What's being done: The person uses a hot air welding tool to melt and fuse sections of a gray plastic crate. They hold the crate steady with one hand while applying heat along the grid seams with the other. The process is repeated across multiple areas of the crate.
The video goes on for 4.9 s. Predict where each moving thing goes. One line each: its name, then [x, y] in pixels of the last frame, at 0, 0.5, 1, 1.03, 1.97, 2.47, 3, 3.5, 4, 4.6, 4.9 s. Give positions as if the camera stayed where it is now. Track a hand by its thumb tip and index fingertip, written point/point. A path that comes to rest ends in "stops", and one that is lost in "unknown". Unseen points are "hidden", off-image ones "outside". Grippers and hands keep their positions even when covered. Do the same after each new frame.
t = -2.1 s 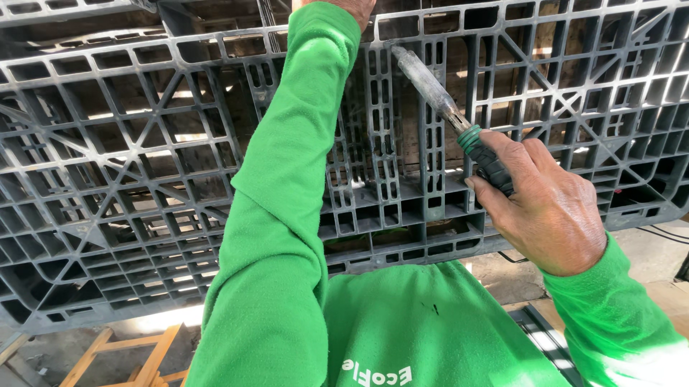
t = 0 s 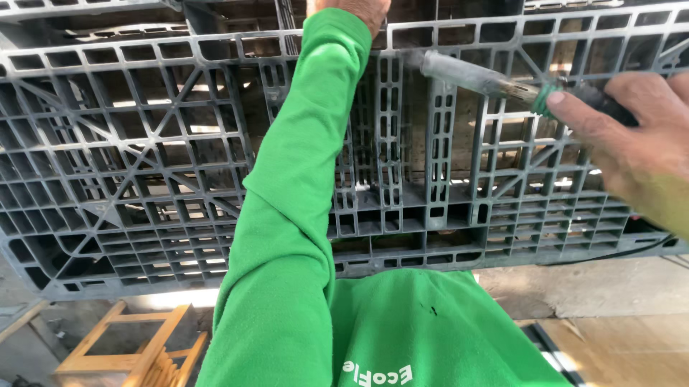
soldering iron with green and black handle: [519, 92] [457, 149] [451, 139] [451, 138] [452, 134] [465, 124] [488, 141] [470, 131] [466, 133] stops
right hand: [582, 136]/[549, 90] [484, 195]/[469, 165] [478, 184]/[464, 157] [477, 185]/[463, 158] [483, 177]/[467, 147] [491, 189]/[485, 145] [507, 208]/[514, 157] [488, 200]/[492, 149] [483, 203]/[487, 151] [477, 191]/[480, 144] [480, 196]/[487, 147]

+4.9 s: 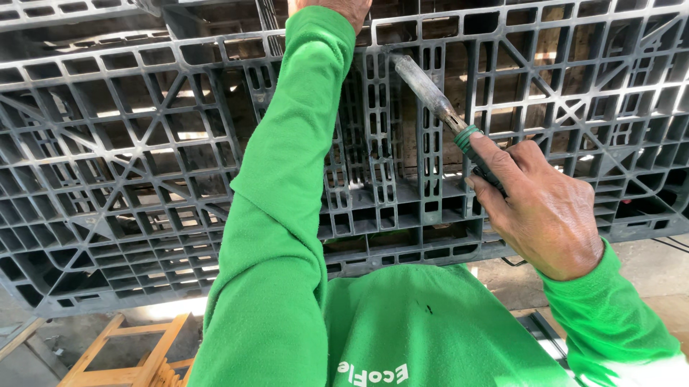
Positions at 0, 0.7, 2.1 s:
soldering iron with green and black handle: [453, 121] [464, 138] [450, 130]
left hand: [353, 6]/[344, 11] [346, 5]/[339, 9] outside
right hand: [475, 187]/[478, 135] [481, 195]/[490, 149] [483, 177]/[464, 147]

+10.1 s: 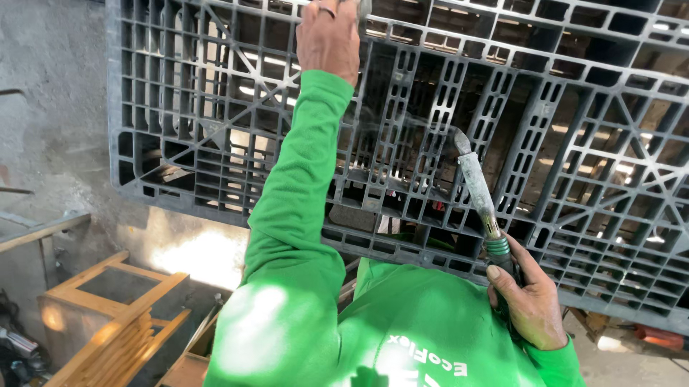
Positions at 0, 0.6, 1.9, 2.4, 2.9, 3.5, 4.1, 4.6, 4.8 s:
soldering iron with green and black handle: [490, 224] [602, 231] outside outside outside outside outside outside outside
left hand: [353, 25]/outside [496, 28]/outside outside outside/[685, 177] [593, 147]/[594, 133] [586, 153]/[603, 139] [591, 168]/[589, 173] [676, 313]/[673, 322] outside
right hand: [490, 271]/[497, 236] [573, 278]/[565, 249] outside outside outside outside outside outside outside

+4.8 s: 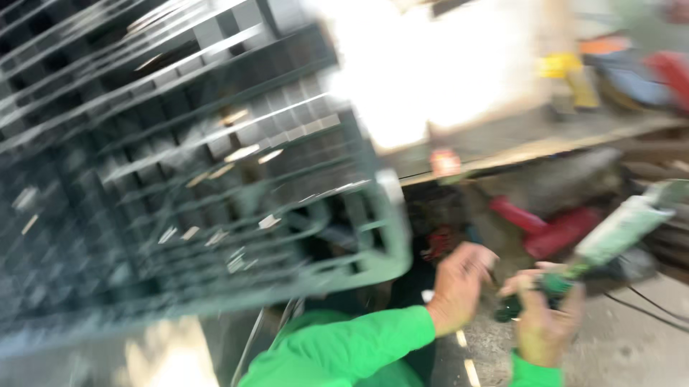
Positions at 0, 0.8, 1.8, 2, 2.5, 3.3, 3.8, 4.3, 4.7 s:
soldering iron with green and black handle: [576, 266] [319, 207] [260, 190] [262, 190] [246, 190] [252, 187] [249, 169] [249, 154] [234, 161]
small dark plastic strip: [492, 277] hidden [192, 143] [202, 142] [189, 142] [188, 137] [200, 147] stops
left hand: [485, 253]/[489, 257] [184, 189]/[172, 170] [191, 154]/[190, 149] [193, 147]/[199, 146] [191, 150]/[185, 138] [201, 155]/[186, 138] [205, 156]/[195, 146] stops
right hand: [527, 278]/[546, 268] [326, 250]/[331, 220] [271, 230]/[275, 193] [274, 229]/[275, 193] [259, 226]/[260, 189] [250, 224]/[268, 190] [259, 205]/[264, 167] [266, 191]/[256, 148] [249, 195]/[235, 153]

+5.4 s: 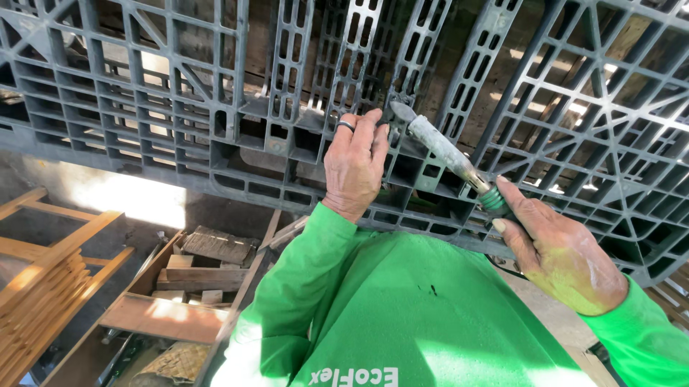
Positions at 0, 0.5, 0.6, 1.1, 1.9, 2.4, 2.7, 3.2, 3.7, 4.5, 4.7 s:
small dark plastic strip: [384, 116] [378, 113] [379, 113] [380, 113] [383, 116] [385, 113] [387, 115] [389, 115] [394, 109] [391, 101] [392, 103]
right hand: [497, 227]/[500, 172] [497, 228]/[500, 173] [495, 228]/[498, 174] [495, 227]/[497, 174] [495, 226]/[497, 172] [492, 225]/[496, 171] [496, 232]/[499, 180] [490, 240]/[497, 190] [489, 229]/[498, 178] [494, 222]/[501, 171] [495, 221]/[502, 169]

